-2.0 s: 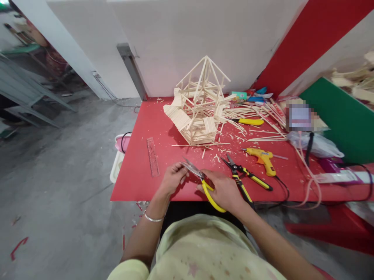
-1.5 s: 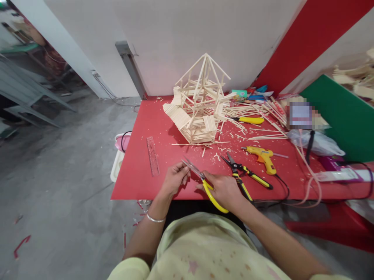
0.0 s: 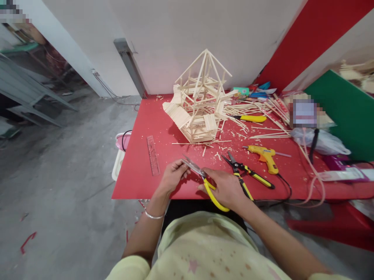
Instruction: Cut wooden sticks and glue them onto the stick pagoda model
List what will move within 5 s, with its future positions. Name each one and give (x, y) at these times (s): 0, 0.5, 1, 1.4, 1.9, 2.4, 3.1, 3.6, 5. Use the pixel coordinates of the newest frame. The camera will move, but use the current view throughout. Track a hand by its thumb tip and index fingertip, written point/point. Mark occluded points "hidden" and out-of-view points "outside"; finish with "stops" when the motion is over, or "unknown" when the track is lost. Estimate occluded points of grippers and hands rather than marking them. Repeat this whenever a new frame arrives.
scissors with yellow and red handles: (206, 180) (207, 179) (207, 178) (204, 172) (206, 174) stops
yellow hot glue gun: (266, 155) (266, 155) (266, 155) (266, 155) (266, 155) (264, 154) (261, 137) (242, 142) (229, 102)
short wooden stick: (185, 163) (187, 162) (187, 162) (186, 163) (202, 156) (199, 143) (230, 152) (221, 149) (203, 128)
left hand: (190, 164)/(189, 168) (190, 161)/(190, 167) (191, 162)/(190, 168) (187, 157)/(185, 158) (197, 151)/(194, 152) (197, 142)/(195, 140) (227, 151)/(222, 151) (220, 145)/(216, 148) (205, 127)/(205, 133)
right hand: (201, 184)/(203, 171) (202, 184)/(203, 170) (202, 182)/(204, 172) (206, 176)/(208, 164) (228, 168)/(225, 160) (266, 162)/(271, 160) (244, 147)/(245, 148) (227, 149)/(230, 150) (234, 112)/(241, 99)

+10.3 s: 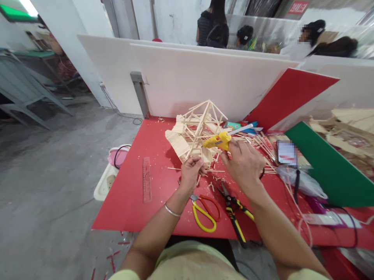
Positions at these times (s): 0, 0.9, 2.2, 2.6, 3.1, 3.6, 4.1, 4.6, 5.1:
yellow hot glue gun: (219, 140) (223, 141) (220, 143) (220, 143) (220, 143) (223, 145) (223, 145) (222, 145) (268, 175)
right hand: (227, 150)/(229, 140) (229, 151)/(232, 143) (226, 153)/(229, 145) (226, 154)/(229, 145) (226, 154)/(229, 146) (227, 155)/(233, 147) (227, 155)/(232, 146) (227, 155)/(232, 147) (256, 187)/(272, 184)

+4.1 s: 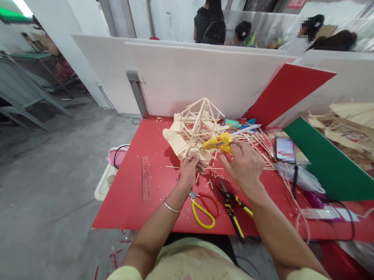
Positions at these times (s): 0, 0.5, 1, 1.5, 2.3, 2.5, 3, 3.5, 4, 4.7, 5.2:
yellow hot glue gun: (220, 142) (219, 142) (265, 170) (258, 190) stops
long thin wooden stick: hidden hidden hidden hidden hidden (220, 177) (189, 190) (219, 164) (214, 161) (213, 162) (215, 168)
left hand: (200, 155)/(200, 159) (200, 155)/(199, 159) (198, 159)/(199, 162) (191, 175)/(195, 173) (193, 172)/(193, 172) (208, 184)/(207, 185) (189, 183)/(188, 189) (211, 170)/(210, 170) (215, 158)/(211, 160) (213, 154)/(209, 157) (215, 155)/(210, 157)
right hand: (224, 152)/(229, 143) (224, 152)/(229, 144) (254, 184)/(269, 180) (263, 200)/(263, 193) (229, 177)/(230, 178) (231, 188)/(225, 187) (196, 207)/(192, 209) (221, 176)/(216, 174) (216, 171)/(210, 169) (215, 168)/(210, 167) (214, 162)/(209, 161)

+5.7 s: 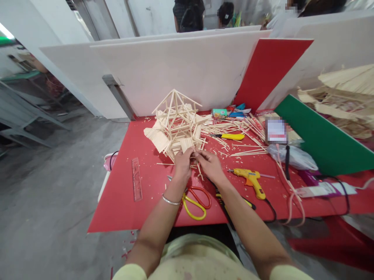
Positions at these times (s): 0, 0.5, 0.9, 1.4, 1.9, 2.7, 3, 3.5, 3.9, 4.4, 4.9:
black and yellow snips: (224, 198) (224, 198) (224, 198) (224, 198) (224, 198) (220, 195) (221, 199) (205, 207) (199, 190) stops
long thin wooden stick: (198, 160) (198, 160) (198, 161) (199, 159) (196, 179) (194, 168) (192, 165) (188, 164) (189, 165) (196, 166) (196, 166)
left hand: (195, 147)/(192, 148) (195, 147)/(193, 148) (195, 147)/(193, 148) (192, 158)/(194, 165) (193, 182)/(199, 183) (190, 172)/(191, 175) (189, 172)/(190, 175) (185, 171)/(188, 174) (185, 172)/(188, 175) (186, 174)/(189, 179) (190, 176)/(191, 186)
right hand: (195, 154)/(191, 156) (196, 155)/(192, 157) (196, 155)/(192, 156) (203, 164)/(198, 166) (201, 183)/(203, 184) (221, 212)/(231, 188) (226, 212)/(230, 197) (210, 218)/(205, 195) (209, 199)/(212, 177) (208, 195)/(210, 175) (211, 198)/(210, 178)

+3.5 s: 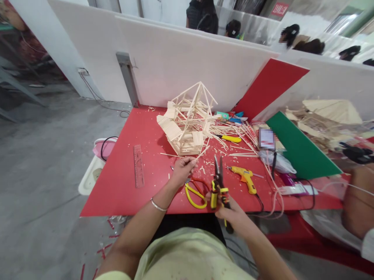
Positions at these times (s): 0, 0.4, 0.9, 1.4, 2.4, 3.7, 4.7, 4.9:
scissors with yellow and red handles: (192, 186) (192, 186) (192, 186) (192, 186) (192, 186) (191, 185) (203, 178) (204, 178)
black and yellow snips: (220, 191) (212, 178) (210, 176) (212, 177) (220, 190) (242, 186) stops
long thin wooden stick: (201, 154) (202, 155) (210, 156) (210, 156) hidden hidden hidden hidden
short wooden stick piece: hidden hidden (191, 164) (198, 166) (199, 166) (190, 157) (189, 161) (189, 161)
left hand: (197, 161)/(197, 164) (196, 161)/(197, 165) (196, 164)/(198, 169) (201, 166)/(200, 175) (200, 165)/(201, 168) (192, 158)/(192, 158) (195, 165)/(195, 165) (195, 165)/(195, 167)
right hand: (218, 204)/(212, 184) (214, 189)/(218, 170) (213, 186)/(215, 168) (214, 188)/(214, 171) (222, 202)/(211, 197) (202, 192)/(196, 182) (203, 183)/(206, 169) (203, 182)/(206, 169)

